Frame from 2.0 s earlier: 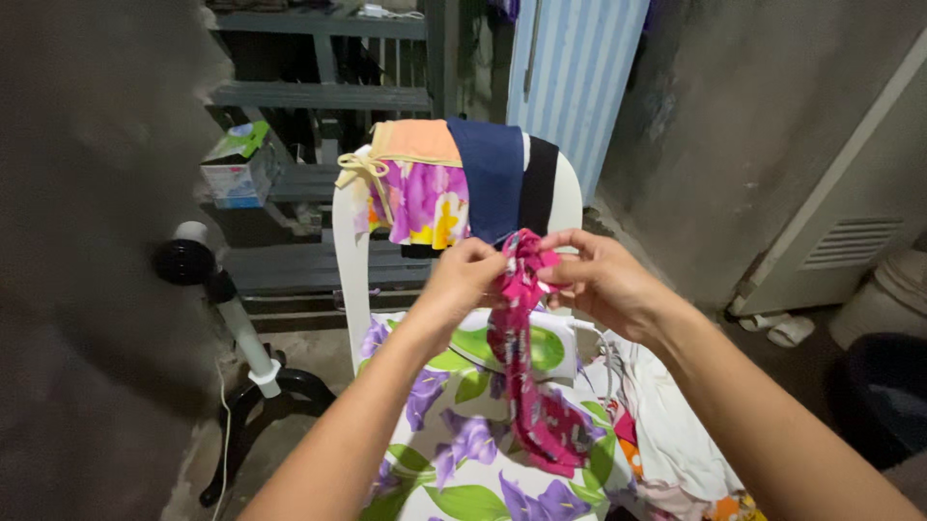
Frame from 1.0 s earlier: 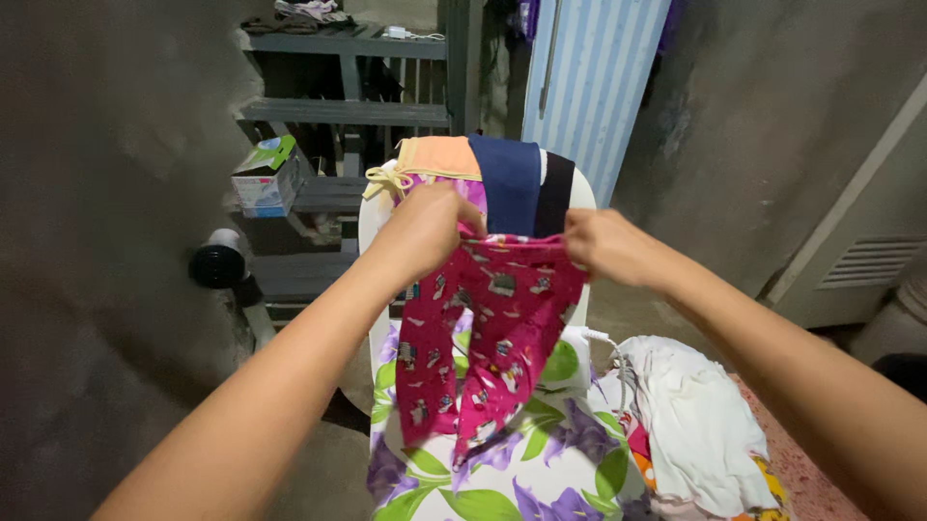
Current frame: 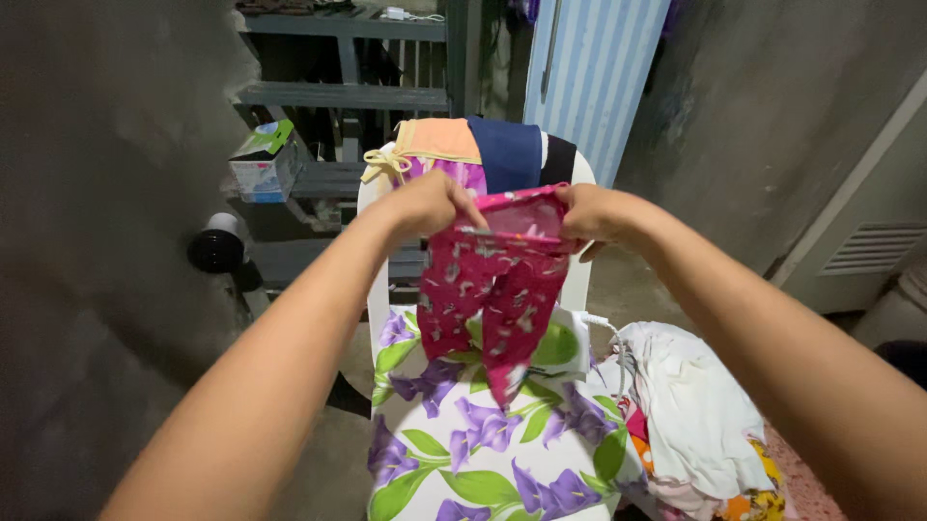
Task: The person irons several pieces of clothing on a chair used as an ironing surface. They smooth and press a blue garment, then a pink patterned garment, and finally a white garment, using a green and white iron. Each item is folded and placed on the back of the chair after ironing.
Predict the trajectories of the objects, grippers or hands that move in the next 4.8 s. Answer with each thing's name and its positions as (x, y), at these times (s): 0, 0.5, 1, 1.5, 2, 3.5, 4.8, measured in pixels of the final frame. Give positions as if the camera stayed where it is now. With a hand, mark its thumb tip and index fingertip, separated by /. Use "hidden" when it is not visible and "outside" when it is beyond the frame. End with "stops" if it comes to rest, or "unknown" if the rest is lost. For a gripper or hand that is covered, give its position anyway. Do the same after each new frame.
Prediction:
pink patterned pants: (495, 282) (496, 279) (490, 266) (512, 270) (514, 315) (458, 431) (455, 432)
green and white iron: (550, 344) (550, 344) (550, 344) (550, 344) (550, 344) (550, 344) (546, 397)
left hand: (458, 215)/(488, 219) (434, 233)/(467, 229) (429, 135)/(431, 150) (462, 180)/(420, 171) (531, 238)/(501, 169) (386, 364)/(378, 369) (452, 401)/(444, 368)
right hand: (553, 235)/(536, 206) (611, 219)/(586, 214) (619, 157)/(610, 145) (610, 187)/(616, 179) (539, 218)/(529, 182) (609, 395)/(618, 404) (587, 419)/(584, 397)

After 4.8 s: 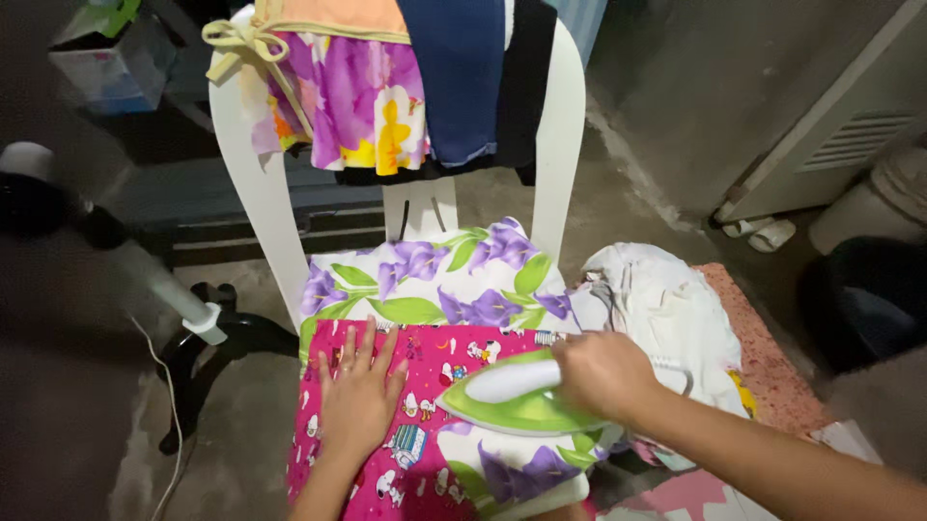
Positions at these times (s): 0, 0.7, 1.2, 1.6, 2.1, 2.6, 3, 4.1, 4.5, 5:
green and white iron: (524, 395) (535, 328) (505, 343) (586, 357) (612, 369) (562, 351) (485, 341) (593, 390) (502, 402) (397, 384)
left hand: (408, 365)/(396, 324) (382, 356)/(372, 324) (374, 350)/(366, 321) (375, 354)/(362, 323) (376, 355)/(363, 324) (375, 353)/(356, 327) (372, 355)/(355, 326) (370, 356)/(352, 326) (313, 373)/(307, 355) (272, 389)/(270, 368)
right hand: (569, 378)/(565, 351) (558, 318)/(570, 310) (530, 332)/(538, 324) (605, 349)/(624, 349) (637, 361)/(653, 355) (592, 350)/(601, 337) (515, 328)/(523, 323) (617, 380)/(640, 376) (549, 398)/(544, 366) (445, 360)/(450, 350)

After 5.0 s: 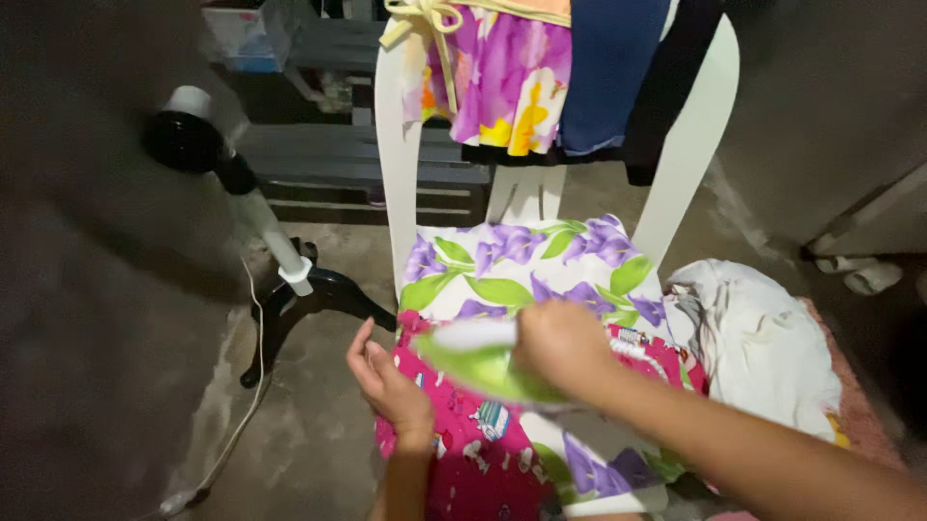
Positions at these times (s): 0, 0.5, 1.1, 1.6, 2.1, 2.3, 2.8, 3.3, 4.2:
pink patterned pants: (471, 412) (471, 412) (471, 412) (472, 405) (475, 409) (501, 407) stops
green and white iron: (495, 362) (474, 360) (510, 341) (478, 343) (510, 347) (513, 381) (647, 372) (631, 374) (713, 403)
left hand: (370, 345)/(367, 325) (371, 347)/(365, 330) (406, 325)/(404, 310) (391, 390)/(386, 399) (384, 392)/(371, 382) (444, 335)/(441, 320) (461, 345)/(452, 301) (439, 344)/(440, 302) (447, 337)/(443, 298)
right hand: (535, 348)/(539, 338) (510, 349)/(517, 341) (539, 339)/(550, 330) (467, 334)/(455, 293) (489, 327)/(488, 291) (488, 355)/(488, 316) (638, 343)/(640, 312) (632, 361)/(625, 319) (726, 356)/(737, 345)

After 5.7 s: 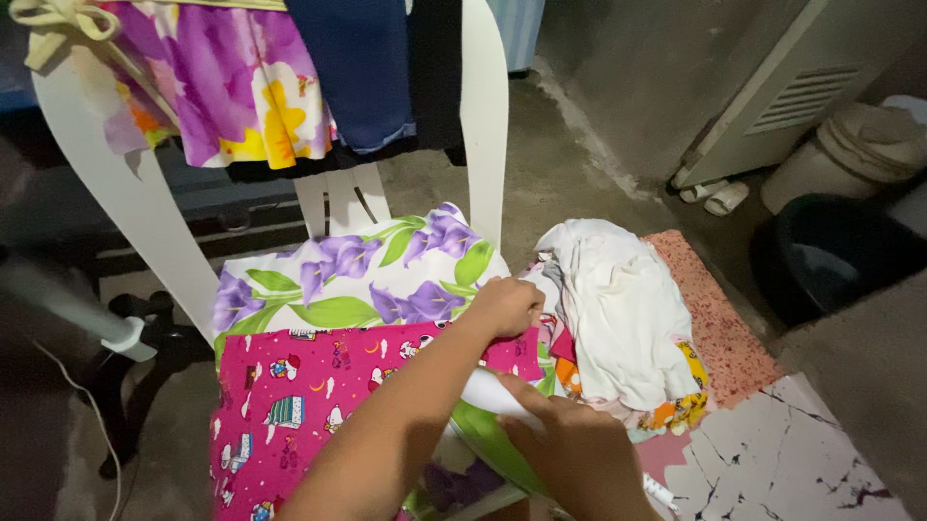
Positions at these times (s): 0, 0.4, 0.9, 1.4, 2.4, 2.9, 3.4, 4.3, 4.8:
pink patterned pants: (326, 398) (338, 426) (338, 426) (338, 426) (338, 426) (338, 426) (338, 426) (265, 444) (361, 380)
green and white iron: (500, 427) (606, 406) (482, 364) (429, 399) (560, 402) (477, 302) (347, 286) (369, 288) (369, 288)
left hand: (536, 317)/(532, 317) (439, 346)/(437, 325) (333, 375)/(324, 339) (304, 370)/(278, 340) (312, 372)/(276, 341) (306, 378)/(264, 347) (274, 401)/(218, 398) outside/(30, 320) (218, 409)/(213, 373)
right hand: (505, 425)/(504, 370) (601, 362)/(612, 337) (477, 353)/(473, 304) (426, 376)/(431, 332) (572, 368)/(578, 337) (506, 271)/(528, 273) (348, 240)/(374, 235) (459, 448)/(447, 438) (517, 318)/(515, 309)

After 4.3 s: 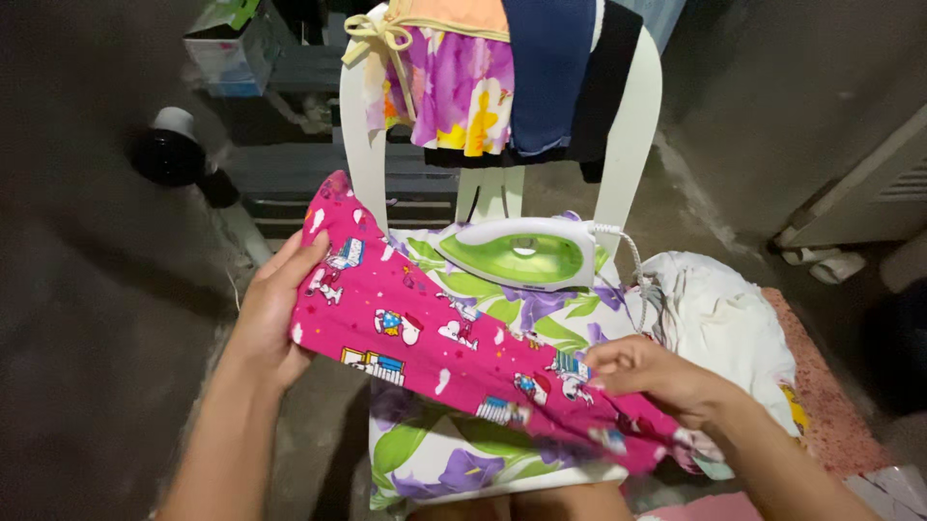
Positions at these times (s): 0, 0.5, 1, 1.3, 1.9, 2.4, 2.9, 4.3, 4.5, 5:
pink patterned pants: (449, 347) (487, 335) (488, 344) (483, 329) (477, 336) (474, 326) (501, 297) (472, 348) stops
left hand: (324, 238)/(344, 218) (388, 328)/(382, 302) (402, 329)/(406, 332) (381, 302)/(389, 301) (380, 308)/(385, 310) (362, 301)/(369, 297) (359, 270)/(374, 253) (366, 342)/(374, 330) (382, 357)/(381, 338) (567, 374)/(525, 322)
right hand: (593, 389)/(581, 381) (633, 308)/(630, 302) (619, 327)/(629, 337) (633, 314)/(630, 301) (590, 327)/(598, 313) (620, 307)/(626, 301) (688, 269)/(691, 270) (632, 332)/(625, 319) (624, 345)/(617, 324) (529, 254)/(539, 226)

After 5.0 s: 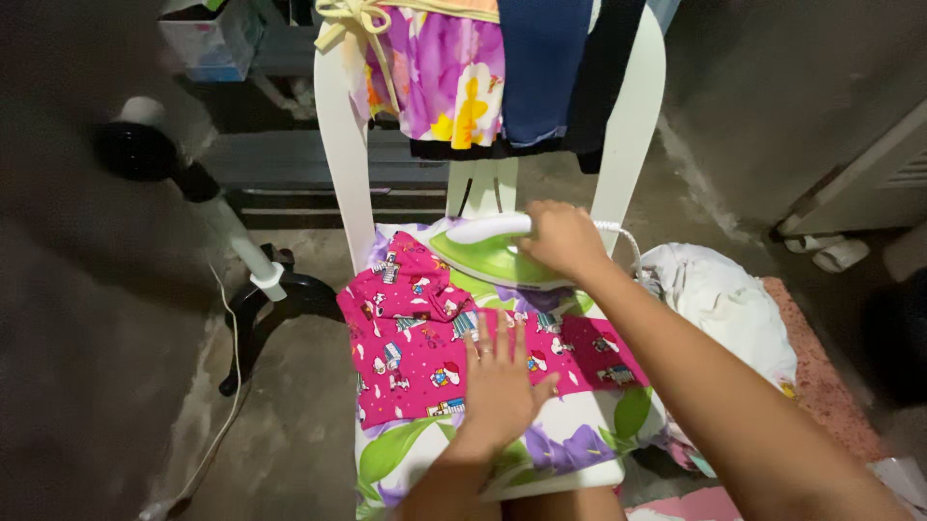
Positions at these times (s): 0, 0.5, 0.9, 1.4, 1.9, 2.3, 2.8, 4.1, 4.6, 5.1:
pink patterned pants: (446, 350) (446, 350) (446, 350) (446, 350) (446, 350) (446, 350) (446, 350) (457, 352) (448, 333) (438, 312)
green and white iron: (504, 253) (591, 229) (528, 361) (659, 381) (647, 388) (669, 377) (645, 345) (647, 384) (484, 398) (404, 392)
left hand: (557, 373)/(514, 319) (654, 372)/(632, 325) (442, 354)/(441, 309) (458, 347)/(446, 312) (454, 346)/(442, 311) (451, 351)/(442, 314) (440, 350)/(431, 315) (379, 385)/(352, 386) (373, 410)/(364, 403) (369, 418)/(357, 413)
right hand: (517, 247)/(528, 217) (607, 218)/(624, 197) (530, 353)/(534, 322) (660, 343)/(666, 318) (647, 366)/(651, 330) (669, 367)/(656, 330) (639, 333)/(629, 302) (662, 350)/(673, 326) (499, 401)/(491, 350) (396, 372)/(392, 336)

